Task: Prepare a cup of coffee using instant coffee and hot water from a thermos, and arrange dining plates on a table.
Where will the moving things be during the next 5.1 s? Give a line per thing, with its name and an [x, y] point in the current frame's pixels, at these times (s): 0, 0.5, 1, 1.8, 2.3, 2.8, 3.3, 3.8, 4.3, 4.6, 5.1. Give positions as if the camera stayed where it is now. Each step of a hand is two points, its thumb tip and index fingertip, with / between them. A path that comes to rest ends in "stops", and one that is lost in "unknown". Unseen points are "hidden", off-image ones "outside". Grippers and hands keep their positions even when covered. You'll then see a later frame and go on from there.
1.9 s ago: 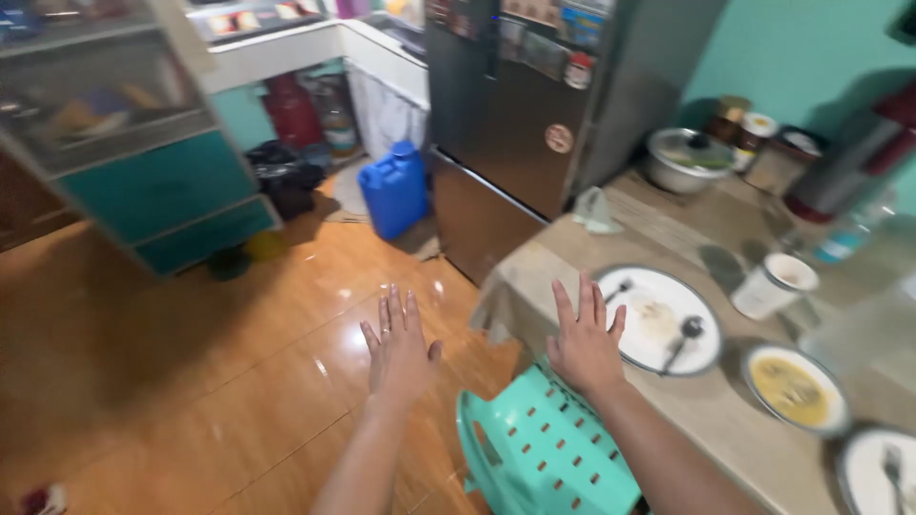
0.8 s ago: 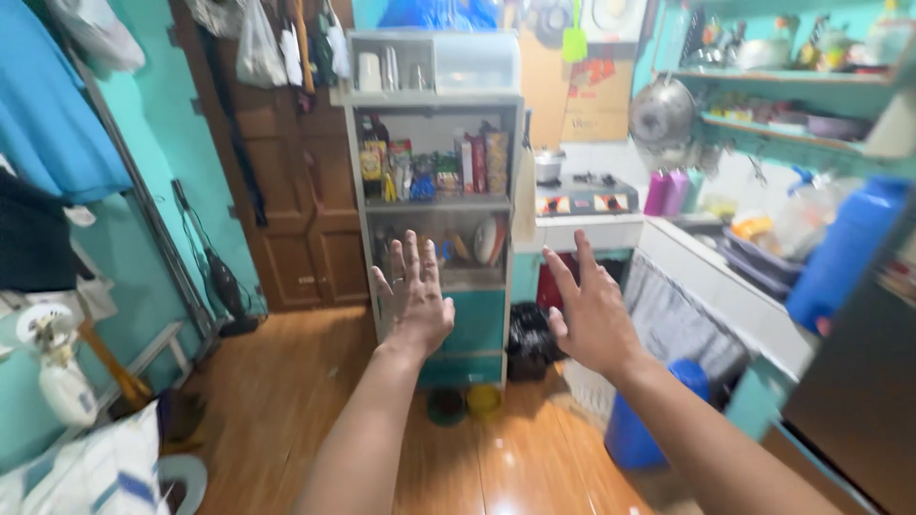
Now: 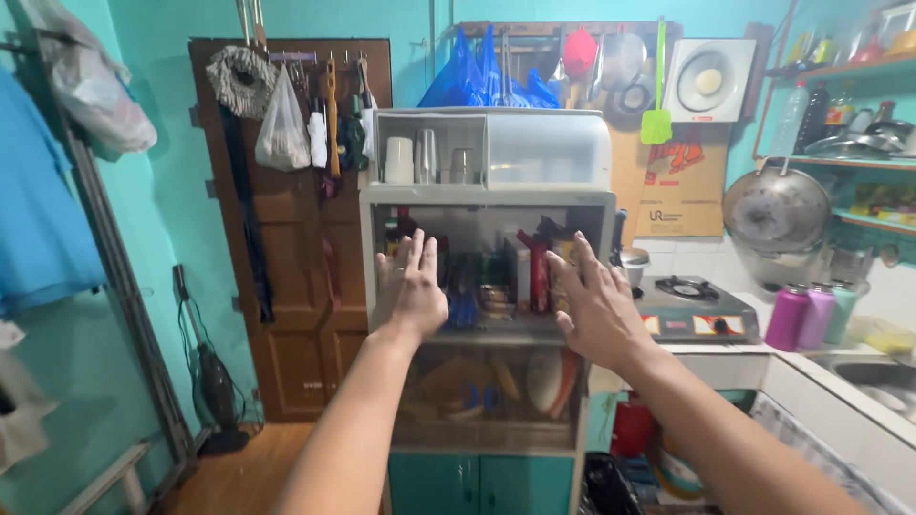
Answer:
grey ribbed mug: hidden hidden [527, 172] [529, 176] [561, 154] [568, 207] [540, 271] [679, 414] outside hidden hidden
translucent flip-up cabinet cover: [548, 150] [548, 150] [542, 144] [549, 123] [549, 124] [542, 151] [537, 174] [537, 174] hidden hidden hidden
left hand: [428, 287]/[429, 238] [475, 226]/[482, 191] [520, 186]/[514, 156] [502, 143]/[512, 121] [501, 145]/[514, 124] [496, 199]/[511, 175] [512, 282]/[514, 237] [657, 381]/[668, 387] outside unknown
right hand: [561, 317]/[552, 250] [545, 246]/[553, 207] [544, 194]/[547, 162] [542, 179]/[546, 185] [583, 148]/[580, 154] [605, 214]/[594, 216] [579, 277]/[568, 279] [749, 420]/[730, 432] unknown

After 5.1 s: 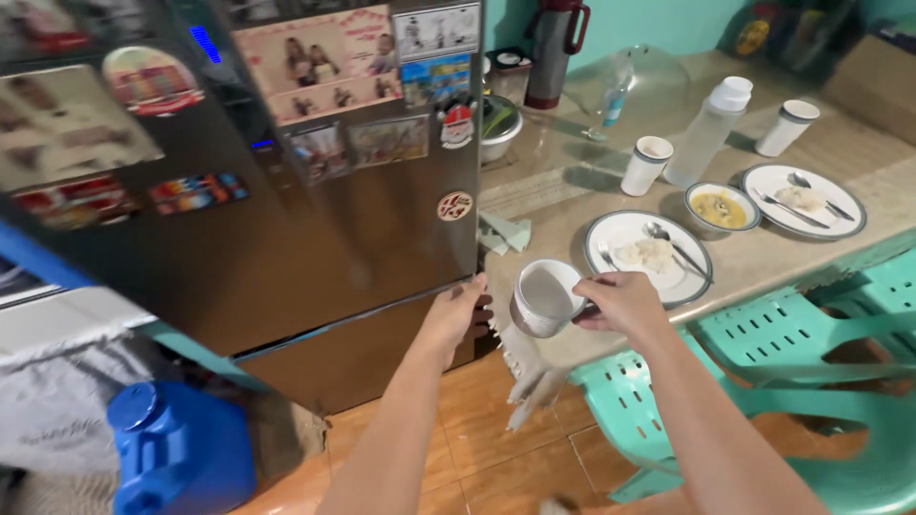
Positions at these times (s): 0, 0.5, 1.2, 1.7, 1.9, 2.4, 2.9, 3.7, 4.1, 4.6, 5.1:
grey ribbed mug: [547, 298] [571, 263] [566, 249] stops
left hand: [481, 277]/[489, 293] [544, 255]/[542, 272] [536, 248]/[519, 251] [484, 264]/[445, 263] [429, 315]/[384, 311] outside unknown
right hand: [577, 286]/[577, 289] [590, 257]/[592, 260] [588, 235]/[594, 212] [535, 265]/[539, 228] [477, 302]/[478, 277] outside outside unknown

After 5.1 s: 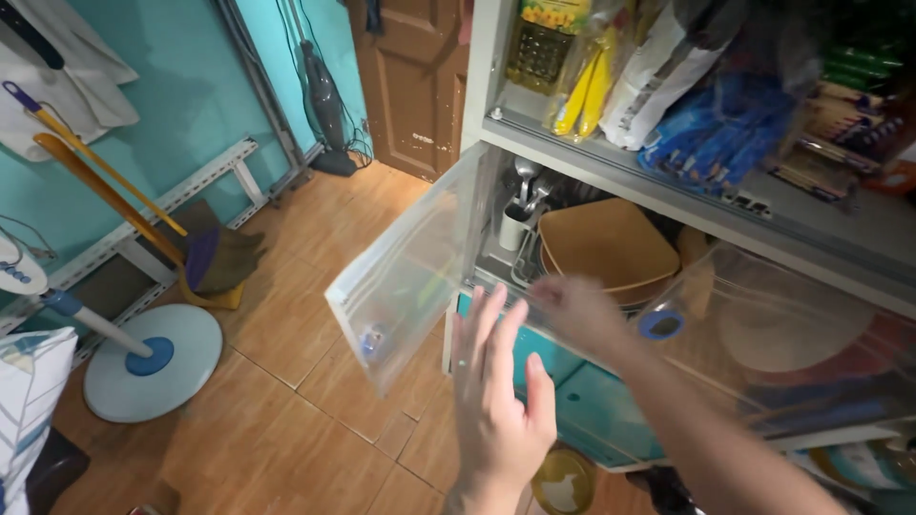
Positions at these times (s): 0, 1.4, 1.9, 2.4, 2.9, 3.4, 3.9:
clear cabinet door with blue knob: [408, 272] [408, 272] [486, 159] [558, 249] [626, 242] [692, 286] hidden
metal spoon: hidden [546, 153] [536, 265] [679, 380] [868, 423] outside hidden
left hand: [531, 357]/[515, 304] [505, 297]/[489, 258] [502, 233]/[505, 191] [602, 294]/[574, 251] [680, 302]/[661, 238] outside unknown
right hand: [535, 301]/[532, 293] [544, 162]/[550, 159] [552, 226]/[554, 210] [704, 287]/[697, 267] outside/[891, 418] outside unknown

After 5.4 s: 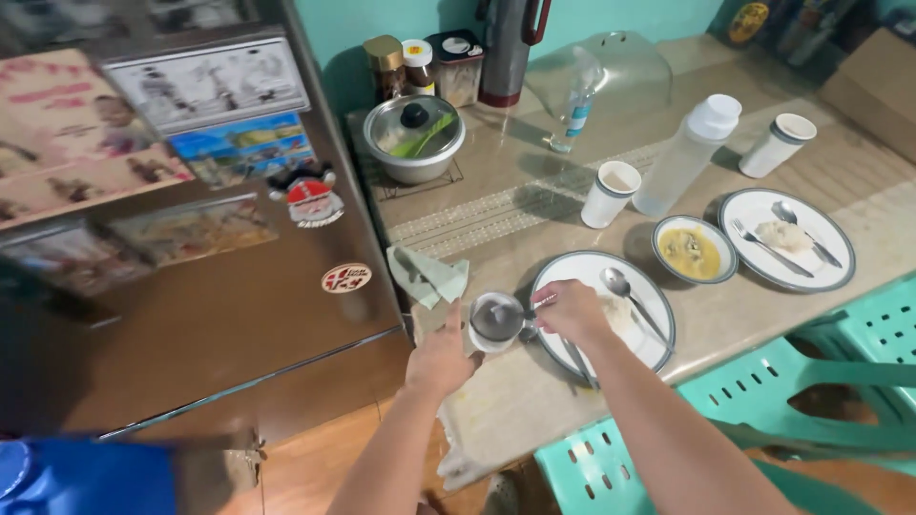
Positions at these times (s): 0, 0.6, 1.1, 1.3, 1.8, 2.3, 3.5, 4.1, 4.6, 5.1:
grey ribbed mug: [495, 322] [504, 308] [497, 238] stops
metal spoon: [518, 313] [534, 296] [511, 216] [511, 216] [511, 216] [511, 216] [511, 216] [511, 216] [511, 216] [521, 188]
brown instant coffee jar: [389, 82] [389, 82] [389, 82] [389, 82] [389, 82] [389, 82] [461, 108] [446, 211] [459, 254] [457, 242]
gold jar lid: [384, 51] [384, 51] [384, 51] [384, 51] [384, 51] [384, 51] [473, 46] [511, 258] [484, 301] [484, 301]
left hand: [481, 356]/[448, 295] [505, 335]/[490, 274] [512, 254]/[477, 214] [520, 248]/[479, 206] [443, 108]/[410, 87] [413, 110]/[375, 105] [488, 111]/[445, 63] [477, 231]/[438, 187] [475, 259]/[427, 217] [477, 247]/[434, 212]
right hand: [541, 315]/[535, 303] [549, 251]/[545, 252] [563, 176]/[553, 174] [553, 154]/[543, 154] [454, 82]/[447, 72] [401, 62]/[375, 20] [480, 58]/[455, 16] [515, 269]/[492, 248] [534, 220]/[545, 209] [539, 172]/[536, 170]

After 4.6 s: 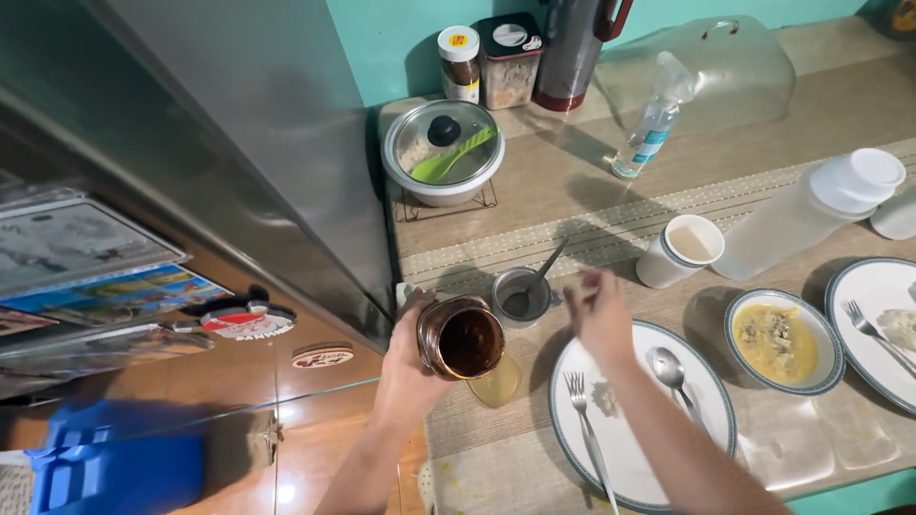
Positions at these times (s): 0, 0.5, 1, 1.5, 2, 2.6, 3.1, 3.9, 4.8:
metal spoon: [541, 273] [553, 258] [496, 290] [522, 268] [529, 257] [543, 272] [532, 292] [556, 274] [550, 272]
brown instant coffee jar: [459, 339] [463, 316] [477, 295] [494, 284] [496, 266] [471, 290] [494, 293] [479, 290] [484, 290]
left hand: [475, 360]/[421, 297] [482, 337]/[435, 284] [494, 318]/[460, 262] [494, 318]/[465, 248] [495, 303]/[460, 234] [490, 313]/[442, 257] [482, 320]/[478, 247] [490, 318]/[452, 250] [488, 320]/[460, 252]
right hand: [566, 291]/[584, 275] [578, 248]/[575, 242] [507, 282]/[499, 274] [540, 255]/[526, 246] [532, 250]/[528, 244] [620, 247]/[610, 240] [525, 287]/[522, 274] [631, 259]/[621, 248] [607, 264]/[600, 253]

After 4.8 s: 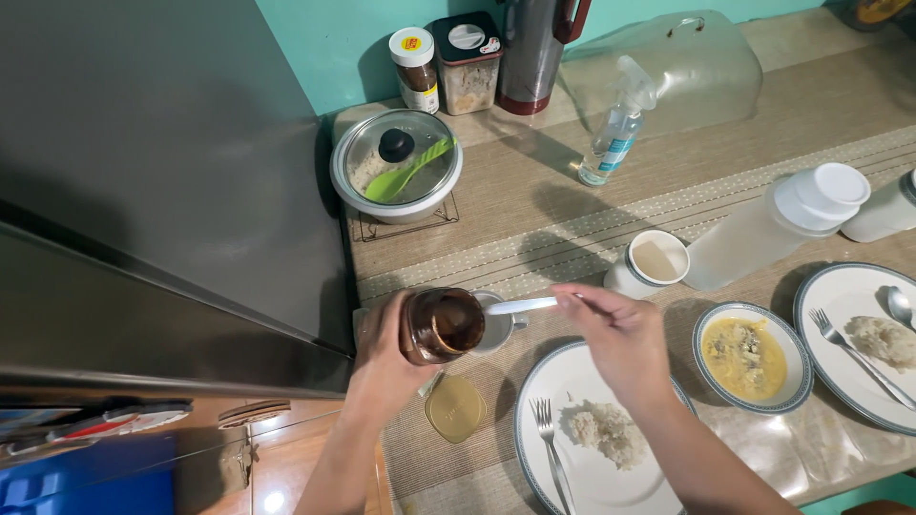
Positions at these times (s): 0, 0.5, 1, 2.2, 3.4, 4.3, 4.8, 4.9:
metal spoon: [508, 306] [518, 304] [544, 301] [456, 347] [485, 322] [509, 321] [503, 303] [503, 303]
brown instant coffee jar: [439, 326] [427, 324] [397, 316] [418, 336] [427, 328] [393, 324] [400, 327] [402, 329]
left hand: [443, 361]/[410, 289] [441, 361]/[399, 291] [416, 353]/[364, 295] [434, 356]/[394, 299] [434, 351]/[396, 291] [414, 360]/[363, 303] [421, 364]/[372, 308] [419, 366]/[371, 307]
right hand: [565, 301]/[558, 288] [599, 290]/[590, 279] [621, 296]/[614, 285] [437, 345]/[434, 334] [465, 323]/[461, 308] [541, 310]/[540, 296] [436, 446]/[437, 375] [451, 447]/[445, 374]

